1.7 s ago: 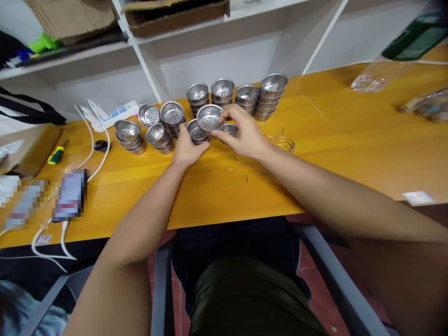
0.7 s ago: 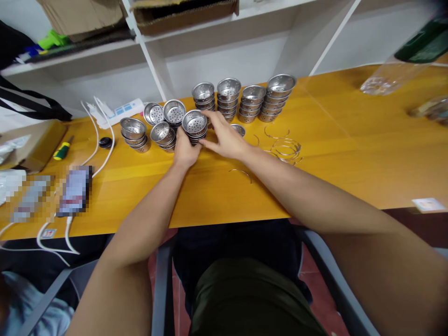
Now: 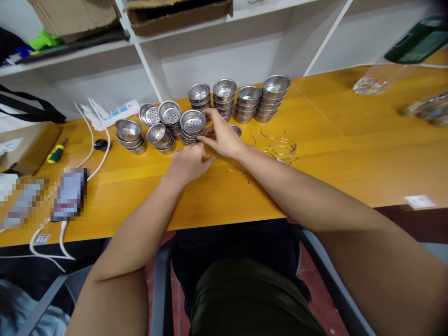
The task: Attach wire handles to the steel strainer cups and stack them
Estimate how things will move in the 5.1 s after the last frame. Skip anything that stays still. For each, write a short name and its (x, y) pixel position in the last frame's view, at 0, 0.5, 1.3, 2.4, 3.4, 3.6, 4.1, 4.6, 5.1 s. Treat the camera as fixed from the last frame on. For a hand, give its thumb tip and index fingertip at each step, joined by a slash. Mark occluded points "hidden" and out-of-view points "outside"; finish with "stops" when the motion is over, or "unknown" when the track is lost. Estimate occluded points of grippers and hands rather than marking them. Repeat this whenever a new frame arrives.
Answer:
stack of steel strainer cups: (200, 97) (200, 97) (201, 102) (230, 64) (229, 142) (229, 142) (266, 116) (303, 107) (304, 106)
steel strainer cup: hidden hidden hidden (213, 103) (214, 152) (213, 151) (217, 149) (217, 143) (219, 145)
steel strainer cup: hidden hidden hidden (245, 37) (238, 138) (237, 136) (276, 111) (306, 99) (300, 99)
left hand: (210, 158)/(200, 159) (219, 161)/(214, 161) (224, 168)/(220, 166) (230, 159)/(211, 123) (229, 162)/(218, 133) (226, 162)/(215, 138) (234, 157)/(217, 140) (231, 150)/(217, 135) (231, 159)/(216, 137)
right hand: (198, 140)/(194, 112) (206, 138)/(203, 109) (175, 92)/(187, 79) (233, 107)/(225, 71) (222, 153)/(225, 127) (220, 147)/(225, 131) (251, 131)/(253, 109) (281, 115)/(304, 95) (286, 93)/(310, 47)

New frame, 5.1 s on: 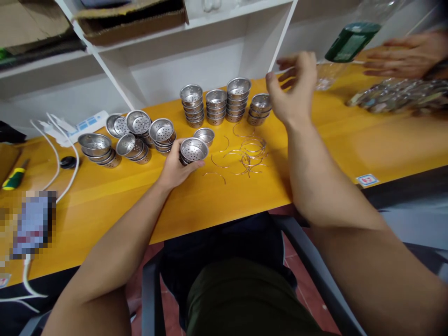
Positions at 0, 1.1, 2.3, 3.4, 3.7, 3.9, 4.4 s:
steel strainer cup: (261, 102) (280, 124) stops
curved wire handle: hidden hidden (202, 124) (199, 136) (197, 138) (198, 139) (196, 142)
right hand: (247, 97)/(262, 56) (270, 134)/(284, 112) (200, 130)/(206, 127) (195, 140)/(196, 140) (193, 142)/(195, 143) (196, 144)/(196, 145) (198, 143)/(194, 144)

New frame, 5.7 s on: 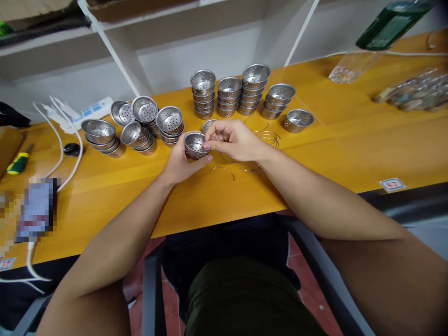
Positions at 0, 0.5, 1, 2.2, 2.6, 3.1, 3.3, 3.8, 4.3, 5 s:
steel strainer cup: (169, 119) (169, 119) (169, 119) (169, 119) (174, 112) stops
stack of strainer cups with handles: (171, 135) (171, 135) (171, 135) (172, 136) (175, 130) (176, 127) stops
steel strainer cup: (196, 146) (197, 145) (194, 143) (203, 134) (200, 140) (198, 143) (196, 144) (193, 144) (179, 145) (164, 148)
steel strainer cup: (209, 126) (209, 126) (209, 126) (209, 126) (209, 126) (209, 126) (209, 126) (209, 126) (209, 126) (197, 140)
left hand: (212, 159)/(200, 136) (211, 159)/(202, 136) (210, 158)/(198, 133) (182, 158)/(170, 159) (190, 154)/(179, 147) (191, 155)/(181, 143) (193, 155)/(181, 141) (200, 159)/(191, 138) (183, 156)/(178, 139) (208, 157)/(194, 128)
right hand: (201, 155)/(206, 145) (201, 156)/(207, 148) (199, 152)/(203, 144) (206, 146)/(211, 140) (203, 152)/(209, 147) (201, 154)/(206, 149) (200, 155)/(205, 150) (203, 157)/(195, 153) (205, 153)/(195, 146) (209, 147)/(209, 147)

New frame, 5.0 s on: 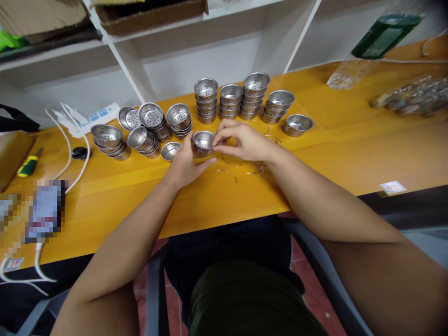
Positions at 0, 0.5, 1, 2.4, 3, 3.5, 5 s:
curved wire handle: hidden (223, 154) (224, 162) (210, 133) (211, 134) (206, 145) (201, 142)
left hand: (212, 160)/(198, 132) (206, 155)/(199, 131) (209, 153)/(192, 128) (215, 157)/(196, 131) (216, 161)/(201, 134) (214, 157)/(203, 140) (214, 161)/(193, 129)
right hand: (213, 151)/(212, 150) (235, 165)/(235, 168) (227, 164)/(228, 165) (210, 139)/(207, 136) (212, 141)/(205, 137) (206, 150)/(206, 149) (204, 160)/(196, 149)

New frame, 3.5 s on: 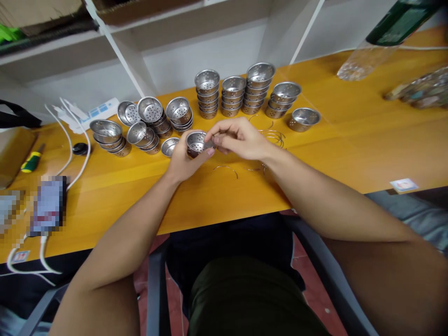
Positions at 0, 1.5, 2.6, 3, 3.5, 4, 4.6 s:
steel strainer cup: (198, 143) (196, 139) (167, 129) (171, 142) (171, 141) stops
left hand: (214, 153)/(204, 135) (215, 157)/(193, 124) (180, 143)/(159, 113) (176, 152)/(168, 136) (181, 152)/(170, 132) (220, 171)/(212, 169) (216, 166)/(210, 163)
right hand: (206, 146)/(206, 145) (204, 156)/(196, 145) (211, 127)/(210, 117) (210, 128)/(208, 123) (213, 121)/(212, 119) (228, 107)/(226, 103) (290, 125)/(306, 108)

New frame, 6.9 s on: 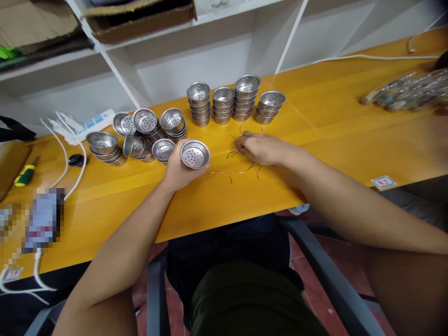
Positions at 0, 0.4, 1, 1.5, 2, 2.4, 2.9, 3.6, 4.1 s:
curved wire handle: (234, 151) (234, 121) (208, 128) (206, 139) (208, 130) (207, 130) (206, 130) (203, 136) (203, 140)
right hand: (241, 148)/(241, 153) (228, 126)/(228, 120) (208, 127)/(210, 124) (202, 142)/(203, 143) (208, 137)/(208, 133) (207, 134)/(208, 133) (205, 135)/(207, 132) (203, 143)/(202, 139) (204, 144)/(203, 143)

